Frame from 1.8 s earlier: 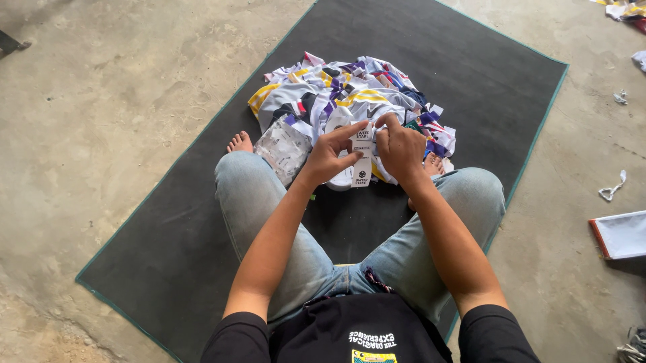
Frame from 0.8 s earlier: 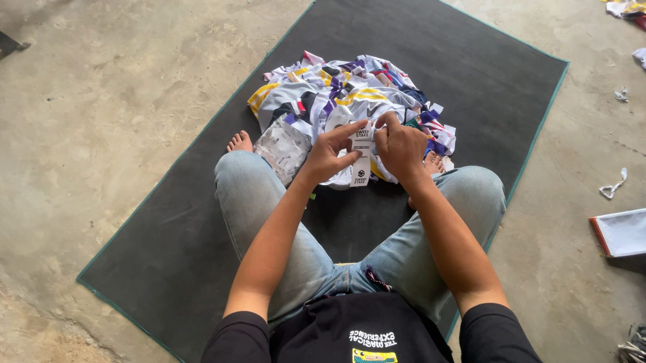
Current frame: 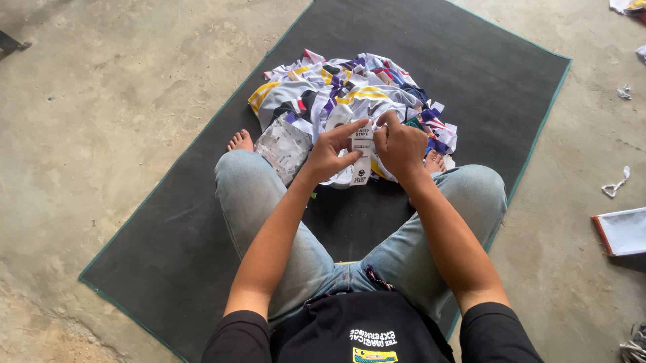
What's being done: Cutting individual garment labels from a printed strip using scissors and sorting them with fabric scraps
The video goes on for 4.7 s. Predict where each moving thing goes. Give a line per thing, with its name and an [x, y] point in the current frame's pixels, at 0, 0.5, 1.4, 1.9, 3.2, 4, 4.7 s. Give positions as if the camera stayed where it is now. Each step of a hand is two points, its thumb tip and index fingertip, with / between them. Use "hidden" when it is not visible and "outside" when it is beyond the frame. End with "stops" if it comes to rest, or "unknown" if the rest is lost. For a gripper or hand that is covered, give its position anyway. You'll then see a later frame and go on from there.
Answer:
white printed label strip: [360, 154] [361, 156] [361, 157] [363, 148] [334, 153] [316, 151] [316, 159]
black and red thread snips: [381, 126] hidden hidden [380, 125] [406, 126] [384, 168] [369, 162]
left hand: [359, 155]/[364, 117] [361, 155]/[366, 118] [362, 156]/[367, 117] [360, 151]/[359, 112] [345, 126]/[351, 127] [321, 136]/[321, 111] [316, 131]/[325, 122]
right hand: [383, 128]/[382, 124] [381, 129]/[380, 125] [379, 129]/[379, 124] [398, 108]/[368, 126] [391, 134]/[394, 134] [383, 177]/[386, 174] [366, 168]/[369, 168]

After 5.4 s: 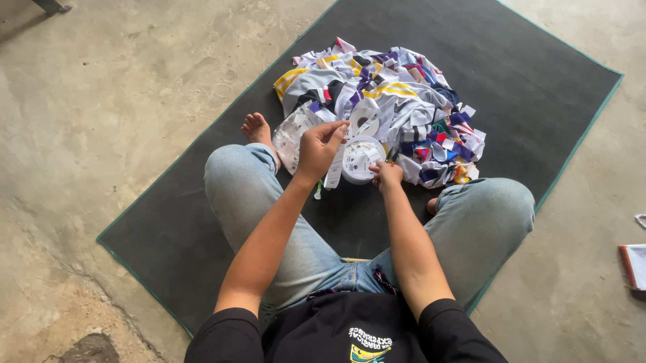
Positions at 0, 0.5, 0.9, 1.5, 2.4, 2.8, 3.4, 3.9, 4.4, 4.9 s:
white printed label strip: [336, 161] [341, 165] [392, 160] [422, 183] [396, 171] [383, 147] [373, 126] [376, 133] [385, 133] [367, 131]
black and red thread snips: [391, 158] [407, 151] [427, 141] [486, 150] [428, 136] [413, 108] [402, 128] [399, 128] [429, 114] [395, 132]
left hand: [344, 127]/[349, 122] [354, 145]/[362, 132] [375, 181]/[390, 145] [352, 221]/[372, 201] [384, 193]/[386, 163] [388, 128]/[384, 126] [371, 100]/[369, 105] [386, 124]/[383, 112] [388, 139]/[388, 129] [373, 118]/[370, 112]
right hand: [376, 161]/[378, 165] [373, 156]/[379, 161] [404, 141]/[404, 124] [454, 150]/[468, 127] [406, 153]/[395, 126] [392, 121]/[391, 95] [382, 142]/[386, 136] [380, 139]/[384, 135] [405, 118]/[407, 115] [374, 144]/[375, 136]

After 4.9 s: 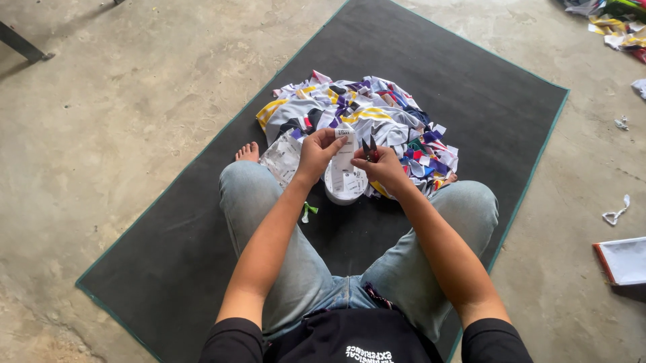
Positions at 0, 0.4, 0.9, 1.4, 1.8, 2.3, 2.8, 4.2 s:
white printed label strip: [344, 151] [349, 154] [360, 152] [363, 153] [364, 156] [362, 161] [361, 167] [360, 156]
black and red thread snips: [369, 150] [377, 145] [384, 140] [388, 146] [388, 148] [388, 149] [386, 148] [383, 160]
left hand: [348, 139]/[345, 133] [356, 151]/[350, 132] [362, 161]/[363, 136] [368, 163]/[366, 143] [357, 159]/[359, 143] [361, 164]/[360, 144] [360, 158]/[361, 144] [351, 152]/[364, 139]
right hand: [351, 162]/[352, 156] [357, 156]/[358, 151] [365, 150]/[368, 146] [366, 153]/[372, 154] [366, 155]/[369, 152] [366, 158]/[367, 151] [365, 161]/[371, 139] [358, 169]/[358, 162]

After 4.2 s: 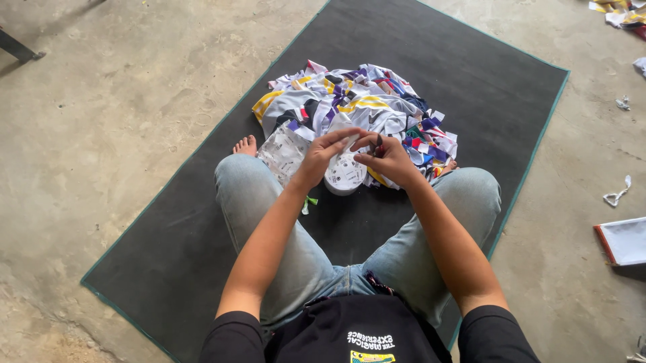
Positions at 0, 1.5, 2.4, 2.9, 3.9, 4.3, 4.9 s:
white printed label strip: [355, 144] [356, 135] [398, 126] [372, 182] [333, 147] [378, 184] [368, 197]
black and red thread snips: [378, 147] [390, 127] [464, 108] [382, 149] [379, 132] [400, 122] [370, 159]
left hand: [346, 140]/[358, 126] [373, 169]/[366, 125] [330, 144]/[323, 131] [364, 199]/[375, 162] [333, 132]/[339, 125] [368, 177]/[381, 145] [353, 149]/[339, 157]
right hand: [354, 158]/[354, 150] [369, 135]/[366, 130] [433, 109]/[432, 103] [364, 170]/[354, 156] [358, 135]/[356, 117] [380, 133]/[376, 124] [363, 182]/[351, 172]

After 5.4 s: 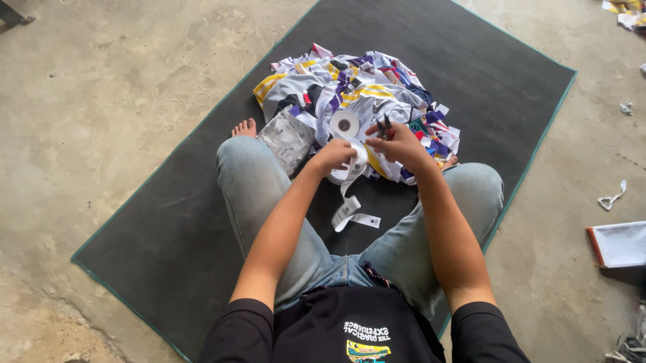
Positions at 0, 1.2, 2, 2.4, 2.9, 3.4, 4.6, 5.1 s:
white printed label strip: [349, 187] [358, 179] [386, 135] [383, 141] [370, 196] [358, 188] [447, 116] [390, 108]
black and red thread snips: [386, 129] [366, 167] [421, 129] [441, 129] [405, 132] [372, 136] [588, 123] [483, 79]
left hand: [357, 154]/[356, 155] [327, 122]/[288, 114] [340, 142]/[334, 142] [327, 148]/[327, 151] [353, 133]/[346, 138] [363, 121]/[365, 130] [276, 143]/[288, 151] [312, 86]/[303, 81]
right hand: [368, 143]/[367, 134] [374, 176]/[374, 169] [412, 126]/[403, 117] [416, 136]/[409, 128] [382, 200]/[354, 180] [357, 154]/[358, 142] [581, 114]/[589, 87] [450, 71]/[450, 63]

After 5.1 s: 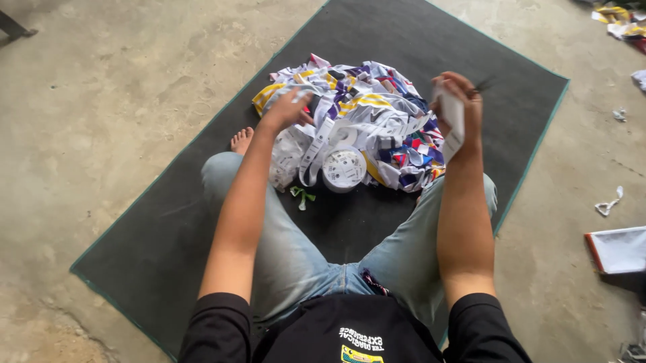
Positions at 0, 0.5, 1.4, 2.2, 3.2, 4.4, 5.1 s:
white printed label strip: [389, 116] [362, 161] [343, 138] [326, 128] [344, 197] [307, 134] [346, 129]
black and red thread snips: [478, 89] [382, 121] [381, 125] [392, 145] [392, 129] [404, 142] [379, 148]
left hand: [311, 94]/[302, 90] [365, 117]/[373, 119] [350, 121]/[359, 108] [282, 93]/[276, 82] [358, 133]/[375, 123] [227, 90]/[243, 72] [341, 117]/[340, 91]
right hand: [446, 81]/[446, 73] [361, 137]/[360, 125] [359, 138]/[354, 127] [373, 166]/[368, 166] [372, 136]/[369, 135] [400, 155]/[406, 154] [360, 163]/[358, 165]

